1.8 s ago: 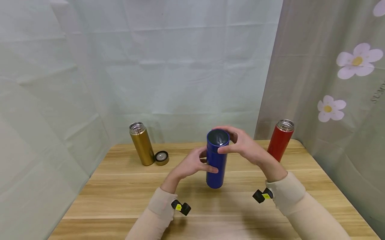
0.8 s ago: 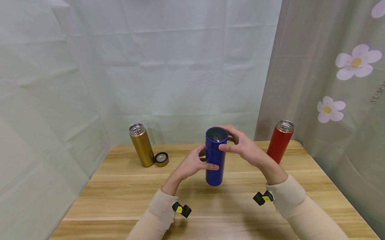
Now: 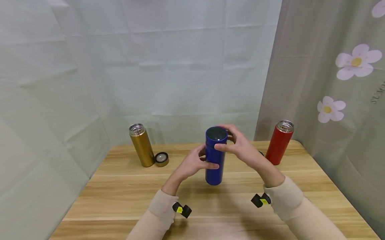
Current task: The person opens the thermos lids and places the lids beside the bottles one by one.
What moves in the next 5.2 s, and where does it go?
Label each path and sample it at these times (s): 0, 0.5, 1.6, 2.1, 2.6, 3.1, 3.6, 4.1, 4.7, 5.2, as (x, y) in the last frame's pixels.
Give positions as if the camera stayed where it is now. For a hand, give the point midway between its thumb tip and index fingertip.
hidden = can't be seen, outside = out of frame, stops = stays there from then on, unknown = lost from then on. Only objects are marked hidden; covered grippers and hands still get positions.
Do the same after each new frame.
blue thermos bottle: (214, 162) (214, 162) (215, 162) (213, 158) (210, 154) (203, 149) (194, 146) (180, 143) (166, 144) (157, 145)
blue thermos lid: (217, 136) (217, 137) (219, 134) (226, 127) (228, 127) (227, 128) (226, 132) (222, 136) (214, 140) (204, 145)
left hand: (211, 154) (211, 153) (211, 154) (209, 152) (204, 148) (199, 143) (187, 140) (174, 137) (160, 139) (150, 140)
right hand: (210, 136) (209, 135) (211, 132) (220, 125) (223, 126) (220, 126) (219, 130) (215, 133) (206, 138) (195, 143)

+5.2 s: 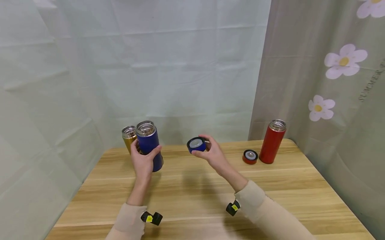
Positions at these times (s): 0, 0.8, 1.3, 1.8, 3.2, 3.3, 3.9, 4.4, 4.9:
blue thermos bottle: (150, 147) (127, 153) (121, 159) (121, 163) stops
blue thermos lid: (197, 145) (166, 160) (154, 172) (149, 177) stops
left hand: (143, 142) (120, 149) (116, 154) (114, 160) (102, 155) (106, 154) (141, 151) (166, 150) (190, 151)
right hand: (189, 144) (159, 160) (148, 173) (143, 179) (162, 164) (166, 162) (185, 156) (198, 154) (218, 149)

